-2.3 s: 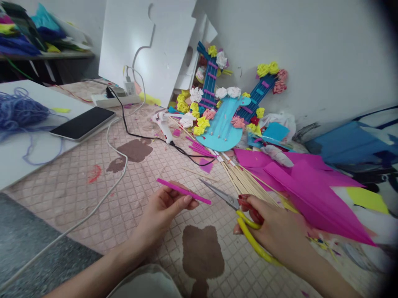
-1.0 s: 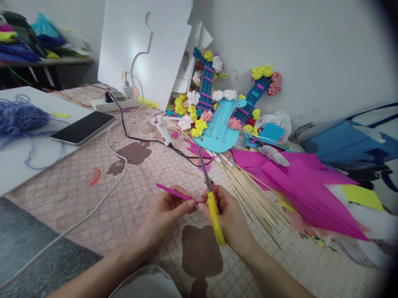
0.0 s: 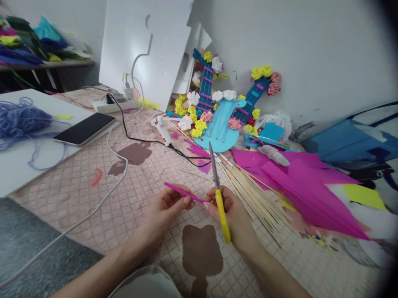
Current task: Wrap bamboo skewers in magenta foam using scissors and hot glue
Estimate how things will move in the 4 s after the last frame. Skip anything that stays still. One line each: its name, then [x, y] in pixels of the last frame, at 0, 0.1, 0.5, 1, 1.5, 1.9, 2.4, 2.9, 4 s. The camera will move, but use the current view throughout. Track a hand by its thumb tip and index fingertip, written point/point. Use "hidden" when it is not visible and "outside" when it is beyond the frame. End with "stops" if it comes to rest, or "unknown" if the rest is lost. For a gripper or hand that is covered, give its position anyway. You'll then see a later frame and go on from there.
scissors with yellow and red handles: [218, 192] [218, 192] [218, 193] [230, 188] [246, 182] [255, 177] [256, 173] [258, 174] [264, 178]
thin magenta-wrapped skewer: [186, 194] [186, 193] [187, 193] [199, 188] [206, 178] hidden hidden hidden hidden
long magenta foam sheet: [313, 199] [313, 199] [313, 199] [313, 199] [313, 199] [313, 199] [313, 199] [313, 199] [299, 191]
left hand: [192, 197]/[190, 194] [193, 198]/[191, 195] [192, 196]/[190, 196] [175, 179]/[175, 182] [201, 177]/[203, 179] [192, 141]/[194, 145] [200, 171]/[199, 172] [194, 177]/[195, 180] [198, 181]/[198, 178]
right hand: [201, 203]/[209, 196] [201, 203]/[209, 197] [201, 204]/[207, 199] [214, 199]/[218, 193] [233, 189]/[235, 186] [258, 183]/[261, 178] [258, 176]/[264, 170] [264, 177]/[262, 175] [309, 175]/[308, 173]

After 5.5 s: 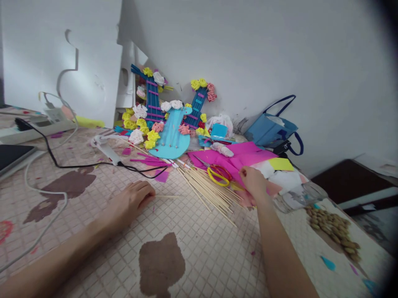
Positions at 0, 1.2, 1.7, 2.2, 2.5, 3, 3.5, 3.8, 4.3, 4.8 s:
long magenta foam sheet: [240, 175] [194, 231] [191, 242] [179, 224] [186, 225] [192, 229] [188, 226] [181, 224] [178, 222] [184, 223]
left hand: [153, 195]/[152, 199] [133, 184]/[132, 189] [139, 260]/[145, 232] [127, 235]/[115, 244] [123, 234]/[121, 215] [126, 225]/[130, 202] [119, 224]/[124, 216] [109, 218]/[114, 210] [97, 213]/[98, 200] [130, 219]/[136, 215]
right hand: [243, 173]/[240, 175] [193, 212]/[192, 207] [204, 217]/[207, 221] [211, 199]/[211, 200] [203, 205]/[202, 206] [211, 212]/[211, 213] [218, 214]/[218, 215] [218, 209]/[218, 212] [219, 199]/[216, 200] [216, 174]/[217, 171]

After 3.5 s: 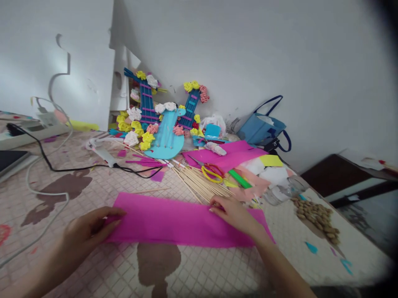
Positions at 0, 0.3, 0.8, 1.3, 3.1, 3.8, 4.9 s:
scissors with yellow and red handles: [208, 171] [208, 171] [208, 171] [207, 171] [222, 185] [205, 203] [203, 223]
long magenta foam sheet: [183, 222] [177, 220] [174, 218] [179, 220] [175, 224] stops
short bare bamboo skewer: [151, 191] [151, 191] [151, 191] [151, 191] [151, 191] [147, 193] [124, 237]
left hand: [117, 223]/[122, 216] [107, 218]/[111, 210] [95, 213]/[96, 201] [128, 217]/[133, 214] [136, 233]/[141, 235] [128, 199]/[134, 199] [102, 232]/[108, 235]
right hand: [212, 209]/[212, 210] [212, 204]/[212, 207] [213, 195]/[210, 197] [210, 173]/[211, 169] [220, 188]/[221, 183] [204, 205]/[203, 198] [202, 225]/[201, 212]

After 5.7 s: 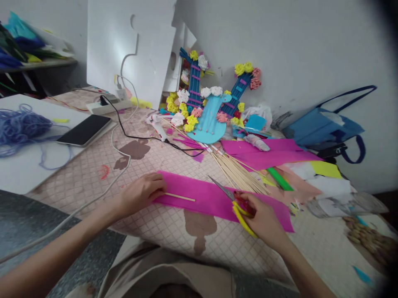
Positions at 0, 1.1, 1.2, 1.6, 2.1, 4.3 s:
scissors with yellow and red handles: [236, 206] [233, 207] [233, 206] [234, 197] [235, 200] [255, 170]
long magenta foam sheet: [215, 199] [215, 199] [215, 199] [215, 199] [214, 200] [211, 178]
short bare bamboo skewer: [175, 196] [172, 200] [172, 200] [192, 190] stops
left hand: [165, 190]/[165, 196] [158, 192]/[161, 194] [161, 196]/[164, 198] [171, 198]/[173, 199] [175, 195]/[178, 196] [168, 172]/[170, 173]
right hand: [236, 210]/[236, 199] [232, 210]/[233, 200] [232, 210]/[234, 200] [234, 201]/[236, 193] [231, 207]/[231, 197] [249, 175]/[250, 170]

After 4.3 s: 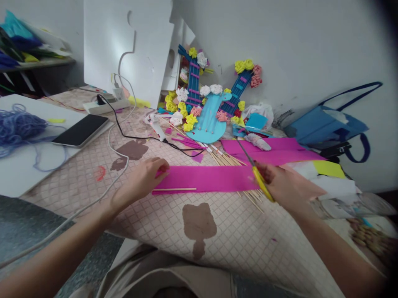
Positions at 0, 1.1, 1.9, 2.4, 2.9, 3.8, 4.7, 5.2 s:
scissors with yellow and red handles: [256, 171] [226, 227] [219, 225] [215, 225] [214, 226] [214, 234] [212, 237] [214, 238]
long magenta foam sheet: [210, 179] [212, 187] stops
short bare bamboo skewer: [175, 190] [175, 190] [175, 190] [175, 190] [175, 190] [175, 190] [175, 190] [192, 200]
left hand: [166, 173]/[169, 174] [180, 180]/[178, 168] [183, 194]/[186, 195] [182, 196]/[184, 197] [184, 201]/[187, 200] [184, 206]/[186, 205] [184, 206]/[185, 206] [183, 209]/[187, 208]
right hand: [250, 176]/[251, 170] [228, 228]/[224, 254] [222, 223]/[213, 252] [217, 221]/[207, 250] [218, 223]/[207, 250] [212, 233]/[207, 260] [211, 238]/[204, 264] [215, 234]/[204, 264]

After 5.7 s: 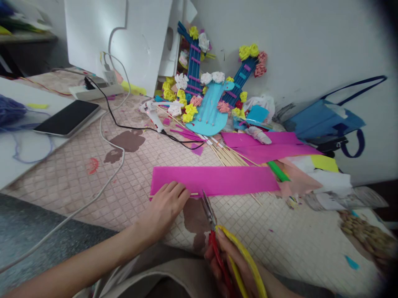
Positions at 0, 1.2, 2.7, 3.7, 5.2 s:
scissors with yellow and red handles: [215, 230] [215, 230] [212, 234] [211, 229] [210, 220]
left hand: [183, 201]/[189, 200] [182, 197]/[184, 201] [181, 207]/[183, 209] stops
right hand: [217, 226]/[205, 255] [219, 229]/[207, 256] [211, 231]/[203, 258] [212, 227]/[202, 252] [211, 216]/[200, 245]

